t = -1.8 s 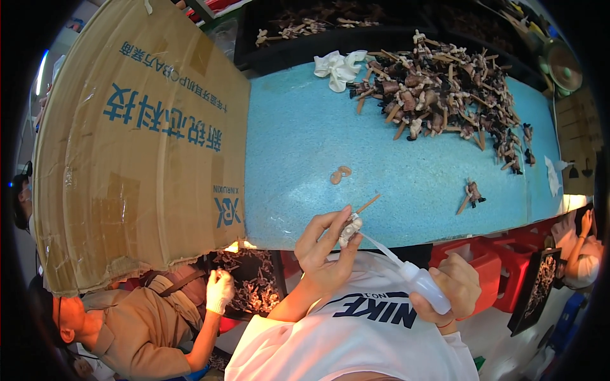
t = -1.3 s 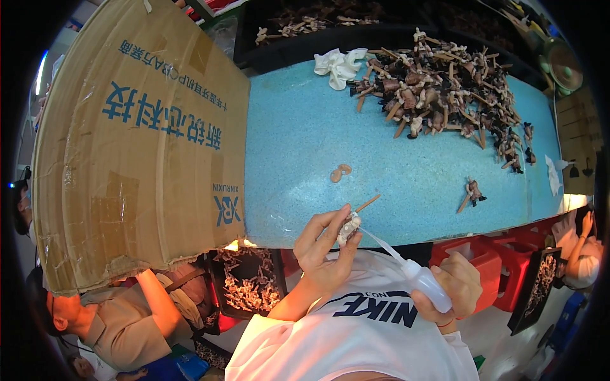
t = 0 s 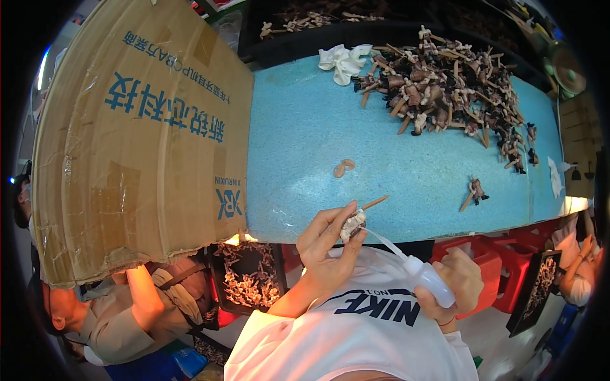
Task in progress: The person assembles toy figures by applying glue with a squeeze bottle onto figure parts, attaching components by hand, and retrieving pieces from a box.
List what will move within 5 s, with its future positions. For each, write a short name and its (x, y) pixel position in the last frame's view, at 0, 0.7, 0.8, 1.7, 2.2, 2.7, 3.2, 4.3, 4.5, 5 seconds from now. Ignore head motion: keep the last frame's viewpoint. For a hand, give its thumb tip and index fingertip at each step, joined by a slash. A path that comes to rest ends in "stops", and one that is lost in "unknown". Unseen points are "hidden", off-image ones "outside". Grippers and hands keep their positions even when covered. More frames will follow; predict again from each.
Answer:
white glue squeeze bottle: (429, 280) (443, 270) (451, 260) (409, 160) stops
brown toy figure with sword: (353, 225) (350, 222) (350, 221) (281, 197) (308, 204) (342, 210) (350, 215) (361, 216) (362, 215) (368, 221)
small tan toy part: (349, 164) (349, 164) (349, 164) (349, 164) (357, 167) (359, 189) (362, 230) (366, 226) (367, 227) (368, 239)
left hand: (360, 230)/(352, 204) (359, 230)/(352, 206) (358, 230)/(354, 210) (283, 205)/(286, 191) (310, 215)/(312, 197) (341, 219)/(336, 199) (338, 222)/(339, 204) (348, 223)/(350, 206) (350, 224)/(354, 203) (360, 241)/(366, 204)
right hand: (407, 294)/(433, 271) (416, 285)/(445, 260) (440, 271)/(455, 246) (415, 181)/(419, 172) (359, 171)/(362, 167) (396, 223)/(390, 205) (378, 229)/(371, 215) (378, 226)/(383, 218) (378, 226)/(383, 218) (382, 235)/(386, 224)

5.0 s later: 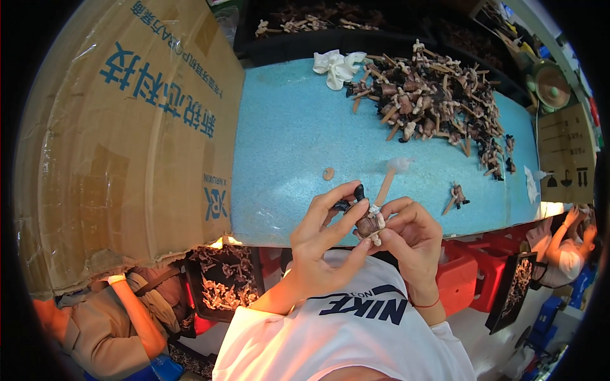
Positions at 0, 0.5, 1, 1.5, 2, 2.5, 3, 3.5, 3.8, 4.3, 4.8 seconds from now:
brown toy figure with sword: (368, 221) (378, 227) (376, 218) (373, 214) (378, 225) (382, 229) (381, 236) (389, 240) (395, 243) (405, 241) (413, 235)
small tan toy part: (375, 237) (388, 245) (392, 233) (372, 208) (386, 220) (389, 220) (397, 245) (407, 255) (413, 259) (421, 261) (426, 257)
left hand: (359, 241)/(368, 204) (369, 245)/(381, 211) (364, 234)/(377, 203) (343, 212)/(379, 204) (350, 211)/(380, 214) (350, 223)/(388, 222) (387, 259)/(390, 214) (386, 261)/(396, 220) (386, 261)/(398, 225) (402, 261)/(409, 223) (402, 261)/(412, 218)
right hand: (380, 235)/(385, 224) (383, 240)/(397, 202) (382, 230)/(391, 196) (373, 235)/(390, 206) (380, 238)/(395, 218) (381, 240)/(397, 223) (399, 255)/(430, 216) (395, 257)/(403, 221) (399, 257)/(405, 229) (412, 253)/(412, 226) (419, 250)/(419, 220)

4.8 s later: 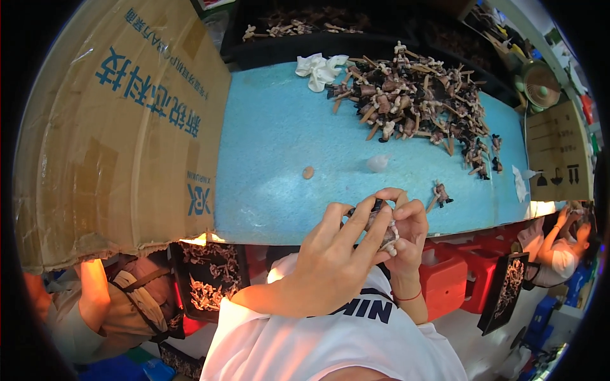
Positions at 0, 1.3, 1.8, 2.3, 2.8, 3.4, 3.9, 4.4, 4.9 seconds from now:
brown toy figure with sword: (386, 231) (378, 228) (381, 236) (388, 223) (389, 219) (370, 208) (359, 214) (274, 148) (254, 136)
small tan toy part: (389, 247) (371, 240) (361, 226) (385, 233) (389, 228) (367, 191) (360, 195) hidden hidden
left hand: (376, 257)/(383, 212) (369, 253)/(383, 213) (341, 221)/(377, 230) (379, 243)/(387, 209) (383, 241)/(384, 199) (349, 182)/(379, 206) (342, 185)/(367, 215) (272, 131)/(272, 150) (251, 138)/(246, 132)
right hand: (393, 245)/(393, 216) (393, 249)/(402, 201) (376, 256)/(419, 212) (391, 238)/(400, 181) (408, 221)/(381, 185) (378, 230)/(401, 186) (358, 237)/(374, 205) (386, 213)/(398, 187) (436, 211)/(453, 189)

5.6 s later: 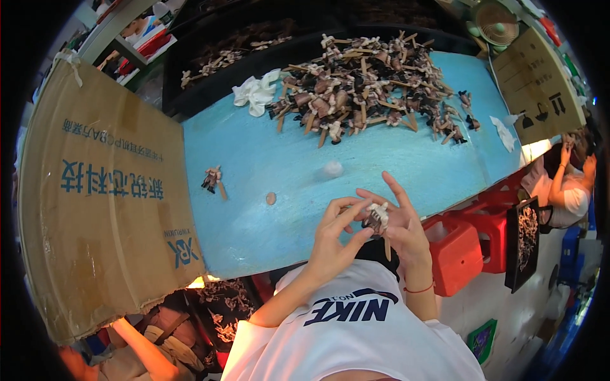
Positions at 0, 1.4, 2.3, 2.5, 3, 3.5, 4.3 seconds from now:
white glue squeeze bottle: (332, 170) (344, 171) (392, 261) (385, 272) (377, 277) stops
brown toy figure with sword: (376, 218) (298, 218) (298, 228) (294, 232) (293, 233) (293, 235) (291, 239)
left hand: (364, 234)/(366, 205) (285, 217)/(293, 212) (304, 235)/(289, 227) (300, 239)/(284, 234) (298, 243)/(283, 237) stops
right hand: (387, 231)/(384, 174) (340, 182)/(346, 164) (366, 276)/(388, 245) (361, 287)/(383, 256) (355, 294)/(376, 261) (355, 293)/(376, 263) (350, 290)/(373, 264)

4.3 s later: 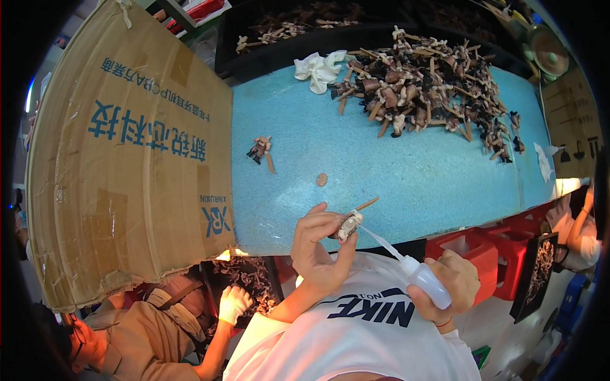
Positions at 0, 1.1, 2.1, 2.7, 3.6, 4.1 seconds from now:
white glue squeeze bottle: (426, 281) (427, 280) (426, 285) (424, 284) (445, 207) (400, 165)
brown toy figure with sword: (348, 226) (348, 227) (347, 227) (332, 218) (311, 205) (267, 204)
right hand: (397, 288)/(426, 266) (399, 287)/(428, 265) (401, 296)/(427, 268) (400, 293)/(426, 266) (439, 217)/(440, 199) (401, 173)/(410, 161)

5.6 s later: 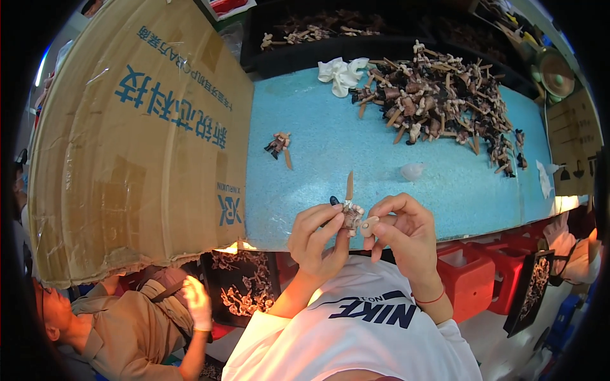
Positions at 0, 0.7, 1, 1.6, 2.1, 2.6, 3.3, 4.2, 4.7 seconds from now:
brown toy figure with sword: (350, 216) (358, 219) (356, 219) (363, 217) (380, 226) (383, 219) (375, 203) (394, 226) (394, 227)
small tan toy part: (369, 226) (369, 225) (366, 226) (370, 233) (387, 245) (391, 237) (361, 206) (378, 219) (388, 239)
left hand: (343, 224)/(341, 217) (344, 223)/(348, 218) (344, 223)/(345, 218) (357, 238)/(356, 213) (378, 244)/(377, 224) (377, 241)/(380, 218) (354, 206)/(373, 189) (365, 221)/(399, 215) (401, 254)/(398, 209)
right hand: (375, 228)/(373, 215) (375, 224)/(377, 217) (371, 224)/(372, 218) (378, 230)/(381, 223) (390, 238)/(396, 196) (392, 232)/(400, 192) (400, 217)/(414, 189) (394, 236)/(404, 217) (402, 247)/(413, 208)

